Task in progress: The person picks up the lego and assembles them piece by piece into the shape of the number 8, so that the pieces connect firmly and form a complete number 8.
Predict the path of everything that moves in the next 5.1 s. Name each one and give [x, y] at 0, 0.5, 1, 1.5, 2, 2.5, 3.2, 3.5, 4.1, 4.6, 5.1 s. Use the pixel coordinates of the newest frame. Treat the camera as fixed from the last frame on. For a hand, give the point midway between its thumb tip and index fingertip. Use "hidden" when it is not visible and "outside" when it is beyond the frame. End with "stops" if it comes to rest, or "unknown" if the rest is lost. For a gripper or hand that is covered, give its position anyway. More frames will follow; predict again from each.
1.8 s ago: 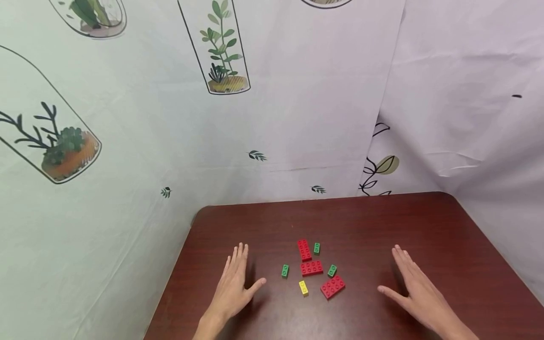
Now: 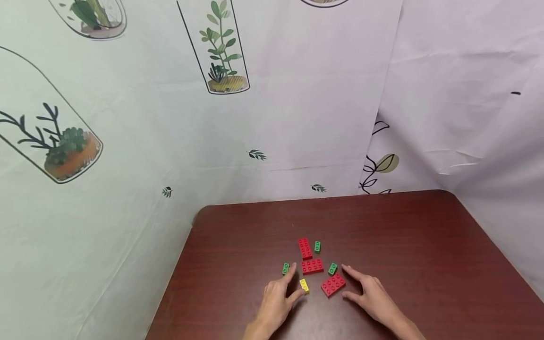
small yellow lego brick: [304, 286] [304, 286] [304, 286] [305, 286] [305, 286] [307, 288] [309, 288] [311, 291] stops
large red lego brick: [333, 285] [333, 285] [333, 285] [333, 287] [333, 291] [332, 294] [326, 299] stops
left hand: [297, 280] [303, 286] [304, 287] [304, 287] [304, 288] [307, 291] [308, 292] [310, 295] [311, 299] stops
right hand: [339, 285] [335, 284] [335, 285] [336, 286] [339, 292] [338, 297] [331, 302] stops

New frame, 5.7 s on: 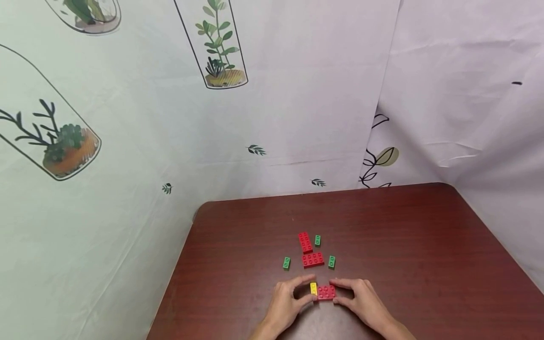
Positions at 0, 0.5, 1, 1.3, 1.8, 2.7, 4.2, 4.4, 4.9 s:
right hand: [329, 296] [329, 296] [329, 295] [329, 296] [329, 296] [329, 295] [334, 257] [334, 257] [329, 262]

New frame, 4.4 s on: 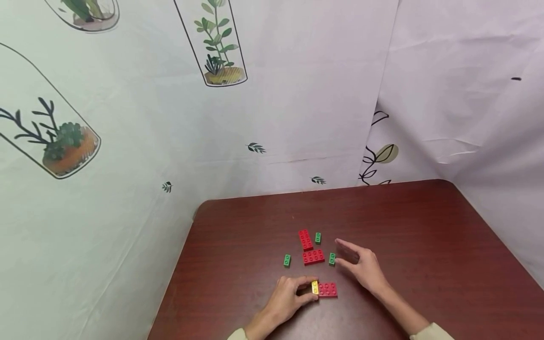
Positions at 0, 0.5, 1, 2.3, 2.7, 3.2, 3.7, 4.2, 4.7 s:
small green lego brick: [332, 259] [332, 259] [332, 258] [333, 262] [334, 270] [336, 279] [334, 285] stops
right hand: [334, 254] [329, 260] [329, 261] [329, 265] [330, 273] [332, 283] [329, 290] stops

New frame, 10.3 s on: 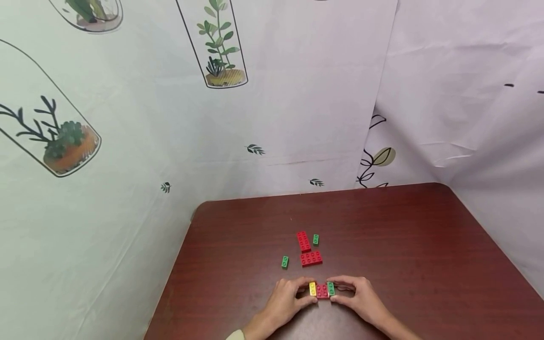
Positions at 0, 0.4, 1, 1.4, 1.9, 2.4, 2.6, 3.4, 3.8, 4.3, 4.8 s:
left hand: [315, 296] [313, 288] [301, 265] [299, 261] [300, 260] [301, 260] [301, 261] [302, 259] [302, 260] [303, 263] [304, 267]

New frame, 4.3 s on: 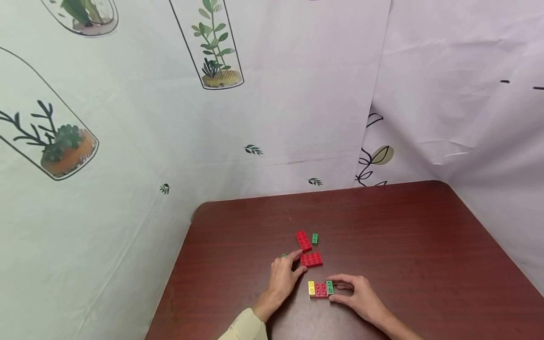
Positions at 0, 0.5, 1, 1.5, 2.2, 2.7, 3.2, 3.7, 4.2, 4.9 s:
large red lego brick: [311, 260] [312, 264] [311, 267] [311, 268] [314, 271] [316, 275] [318, 281] stops
left hand: [302, 262] [303, 267] [302, 269] [301, 270] [304, 275] [306, 279] [308, 284] [311, 286] stops

